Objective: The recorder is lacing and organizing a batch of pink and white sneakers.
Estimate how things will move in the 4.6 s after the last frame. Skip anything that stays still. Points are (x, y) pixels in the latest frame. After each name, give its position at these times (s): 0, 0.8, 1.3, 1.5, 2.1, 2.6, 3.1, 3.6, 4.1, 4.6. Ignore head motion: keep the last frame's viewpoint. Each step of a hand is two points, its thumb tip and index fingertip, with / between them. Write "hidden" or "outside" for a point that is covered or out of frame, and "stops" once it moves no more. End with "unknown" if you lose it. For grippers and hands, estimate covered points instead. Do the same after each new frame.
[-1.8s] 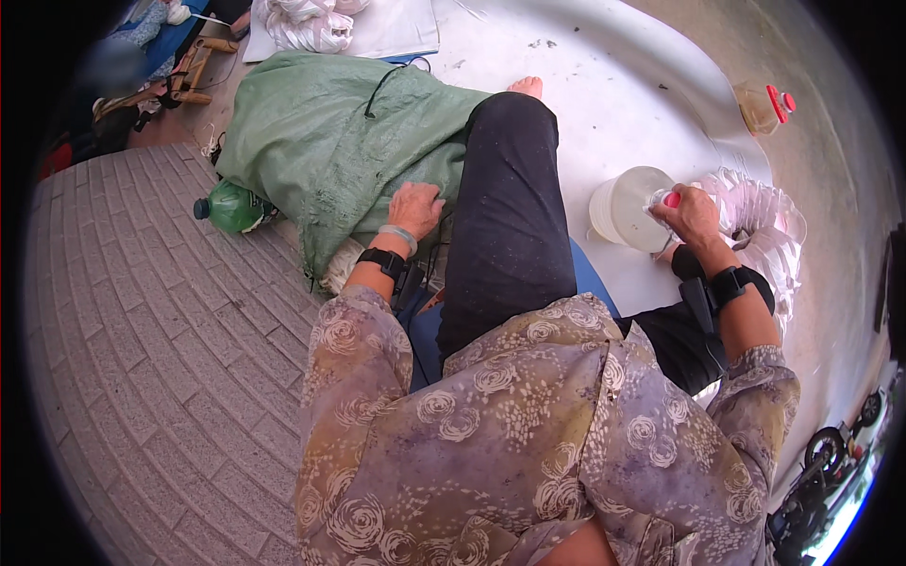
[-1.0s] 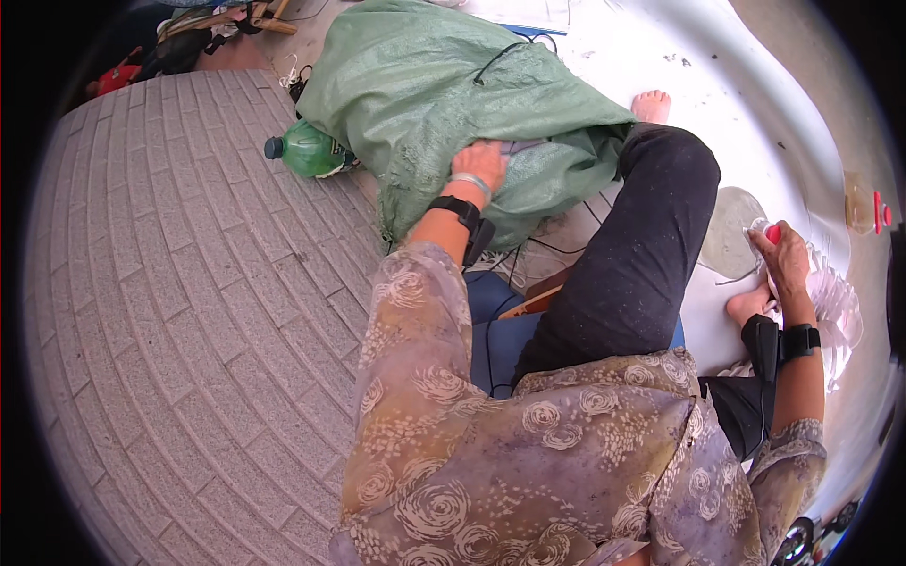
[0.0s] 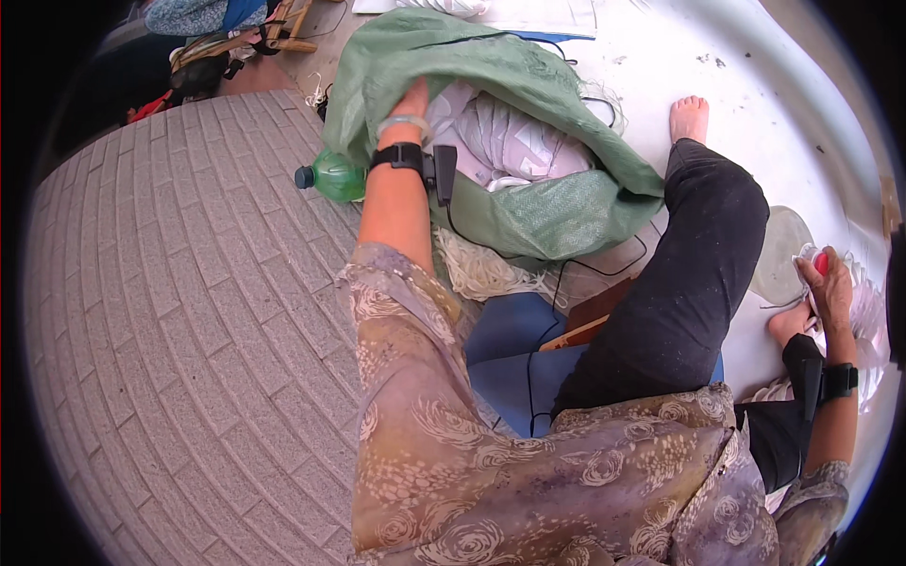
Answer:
green woven sack: (495, 127) (491, 139) (497, 135) (499, 130) (493, 130) (842, 102) stops
clear plastic jug with red cap and white string handle: (786, 256) (790, 260) (795, 261) (796, 265) (777, 252) (784, 251) (770, 264) (765, 285) (780, 264) (780, 264)
bundle of pink and white sneaker uppers: hidden hidden hidden hidden hidden (635, 378) (740, 401) hidden hidden (889, 285)
left hand: (424, 61)/(404, 50) (445, 84)/(425, 75) (440, 101)/(435, 84) (430, 116)/(428, 96) (454, 168)/(454, 134) (509, 457)/(542, 375) unknown
right hand: (806, 261)/(825, 250) (811, 274)/(829, 264) (815, 284)/(831, 268) (820, 283)/(837, 271) (804, 251)/(821, 248) (792, 231)/(810, 230) (777, 256)/(788, 248) (771, 265)/(786, 254) (874, 373)/(877, 345) (884, 343)/(883, 338)

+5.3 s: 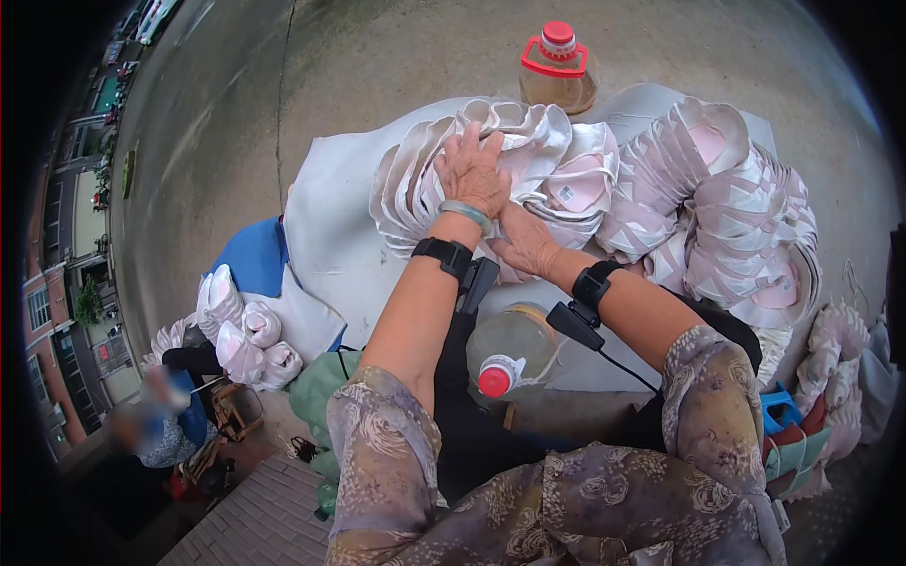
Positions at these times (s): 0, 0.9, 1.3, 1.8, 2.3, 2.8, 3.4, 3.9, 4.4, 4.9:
bundle of pink and white sneaker uppers: (495, 177) (513, 212) (515, 198) (494, 186) (505, 190) (518, 195) (557, 237) (543, 216) (530, 193) (556, 211)
white tying lace: hidden (520, 226) (520, 226) (520, 226) (512, 181) (548, 239) (591, 330) (580, 232) (585, 212) (589, 193)
left hand: (506, 171)/(499, 138) (448, 164)/(444, 146) (451, 136)/(442, 118) (481, 180)/(477, 163) (490, 193)/(486, 193) (573, 308)/(561, 311) (616, 458)/(597, 452) (633, 314)/(621, 323) (695, 247)/(691, 255) (564, 205)/(573, 194)
right hand: (496, 236)/(487, 205) (580, 258)/(580, 258) (575, 236)/(574, 236) (573, 183)/(567, 166) (570, 236)/(568, 240) (591, 220)/(592, 227) (639, 286)/(640, 287) (597, 197)/(595, 207) (584, 192)/(579, 191) (635, 194)/(623, 196)

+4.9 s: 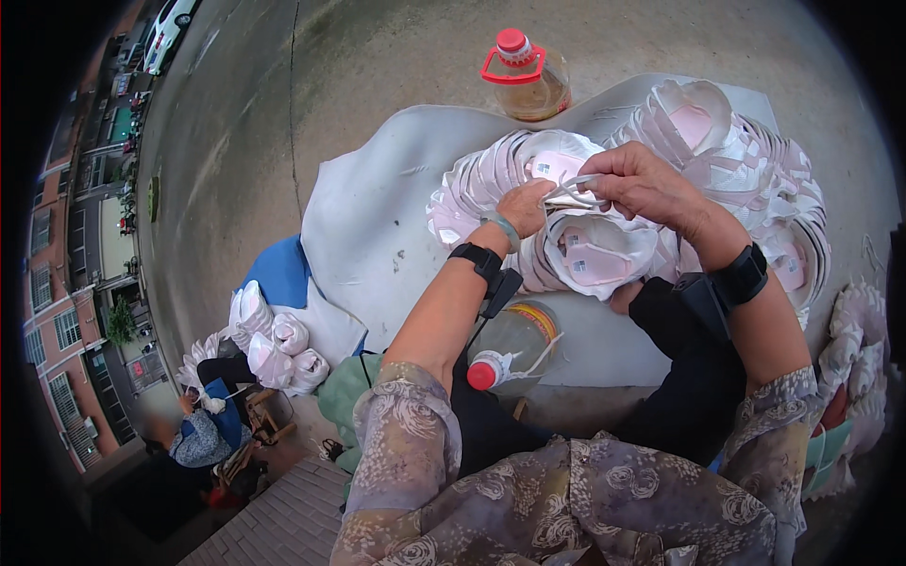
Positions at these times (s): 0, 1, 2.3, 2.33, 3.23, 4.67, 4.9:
white tying lace: (569, 191) (555, 216) (551, 208) (548, 212) (592, 191) (579, 202) (585, 200)
left hand: (545, 206)/(554, 194) (556, 196)/(549, 212) (552, 229)/(546, 234) (543, 228)/(539, 233) (591, 196)/(588, 200) (600, 191)/(581, 218) (604, 185)/(589, 205)
right hand: (587, 189)/(578, 192) (579, 232)/(576, 228) (567, 207)/(564, 212) (569, 213)/(567, 217) (616, 192)/(608, 202) (618, 209)/(608, 202) (618, 215)/(610, 211)

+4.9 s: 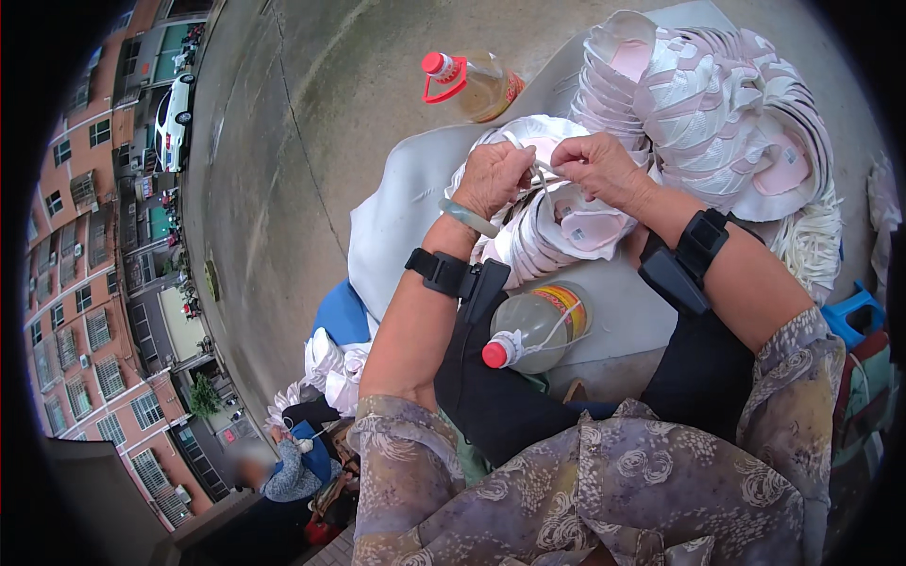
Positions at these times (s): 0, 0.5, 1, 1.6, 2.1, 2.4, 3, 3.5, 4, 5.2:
white tying lace: (545, 171) (546, 174) (537, 176) (527, 184) (530, 188) (531, 188) (524, 201) (498, 202) (495, 221) (524, 243)
left hand: (534, 151)/(531, 173) (543, 150)/(546, 172) (530, 177)/(529, 180) (520, 191)/(518, 195) (527, 199)/(521, 191) (526, 197)/(519, 195) (503, 220)/(505, 213) (482, 214)/(483, 217) (476, 228)/(477, 236) (515, 259)/(506, 256)
right hand: (562, 172)/(555, 171) (547, 167)/(545, 163) (540, 168)/(538, 163) (533, 185)/(526, 185) (535, 180)/(537, 183) (530, 183)/(534, 184) (545, 187)/(548, 186) (512, 207)/(522, 208) (513, 221)/(520, 209) (548, 235)/(567, 241)

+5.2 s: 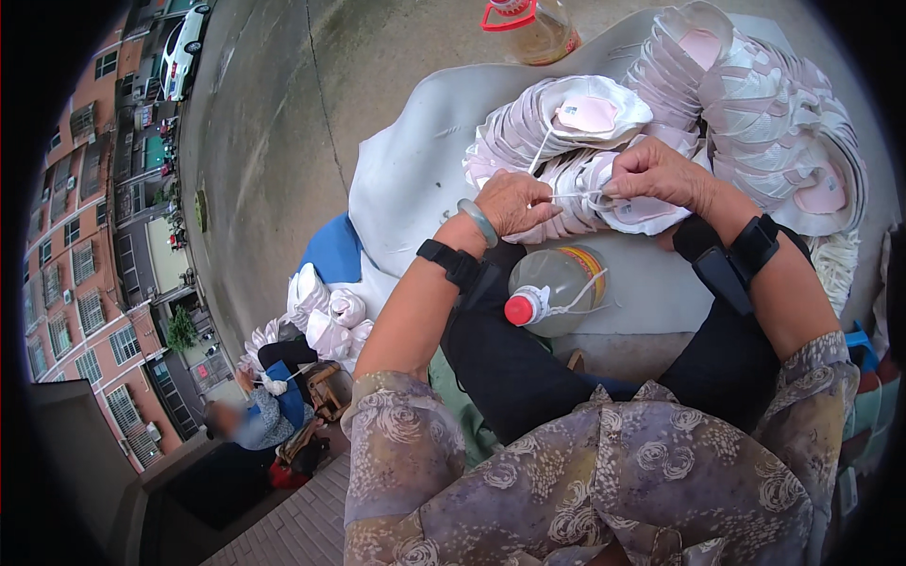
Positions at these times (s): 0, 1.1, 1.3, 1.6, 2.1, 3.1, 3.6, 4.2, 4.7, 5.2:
bundle of pink and white sneaker uppers: (566, 153) (452, 236) (453, 222) (441, 247) (443, 242) (410, 351) (427, 371) (435, 356) (457, 331) (477, 308)
white tying lace: (573, 195) (530, 250) (536, 255) (494, 290) (489, 277) (477, 304) (475, 312) (480, 347) (540, 295) (552, 293)
left hand: (556, 211)/(544, 207) (506, 318)/(495, 329) (525, 298)/(518, 305) (498, 303)/(494, 299) (477, 286)/(475, 287) (457, 340)/(453, 351) (458, 345)/(460, 353) (519, 341)/(516, 341) (519, 412)/(508, 417) (404, 321)/(419, 307)
right hand: (609, 190)/(624, 201) (567, 174)/(562, 169) (568, 235)/(543, 223) (505, 304)/(503, 290) (494, 304)/(521, 281) (502, 288)/(513, 275) (506, 297)/(512, 284) (518, 321)/(508, 311) (592, 285)/(623, 280) (597, 296)/(613, 287)

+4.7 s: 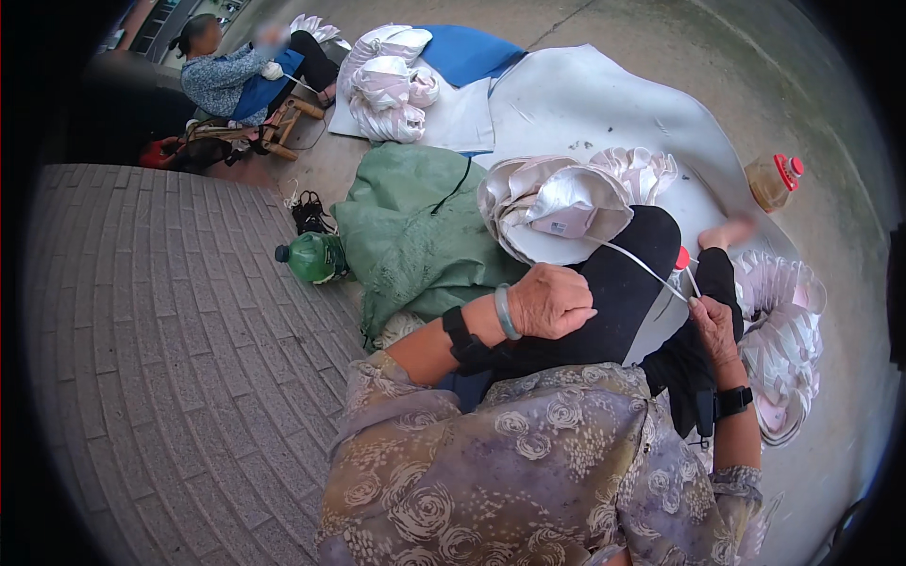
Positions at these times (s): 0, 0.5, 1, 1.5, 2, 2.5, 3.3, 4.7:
clear plastic jug with red cap and white string handle: (674, 287) (674, 287) (674, 287) (674, 287) (674, 287) (654, 284) (630, 280) (631, 338)
bundle of pink and white sneaker uppers: (555, 209) (564, 213) (538, 240) (537, 236) (503, 239) (523, 238) (516, 258) (516, 258)
white tying lace: (644, 266) (643, 274) (633, 252) (638, 249) (617, 259) (597, 268) (616, 220) (616, 220)
single pink and white sneaker upper: hidden hidden hidden hidden (615, 232) (718, 282) (589, 212) (686, 302)
left hand: (588, 316)/(573, 310) (515, 150)/(529, 160) (482, 215)/(486, 205) (488, 213)/(492, 205) (450, 200)/(467, 214) (604, 274)/(595, 256) (589, 234)/(593, 220) (654, 289)/(637, 277)
right hand: (691, 301)/(697, 320) (676, 309)/(682, 316) (682, 256)/(677, 241) (526, 291)/(558, 275) (643, 246)/(639, 267) (757, 328)/(747, 319) (634, 257)/(644, 236) (698, 352)/(711, 338)

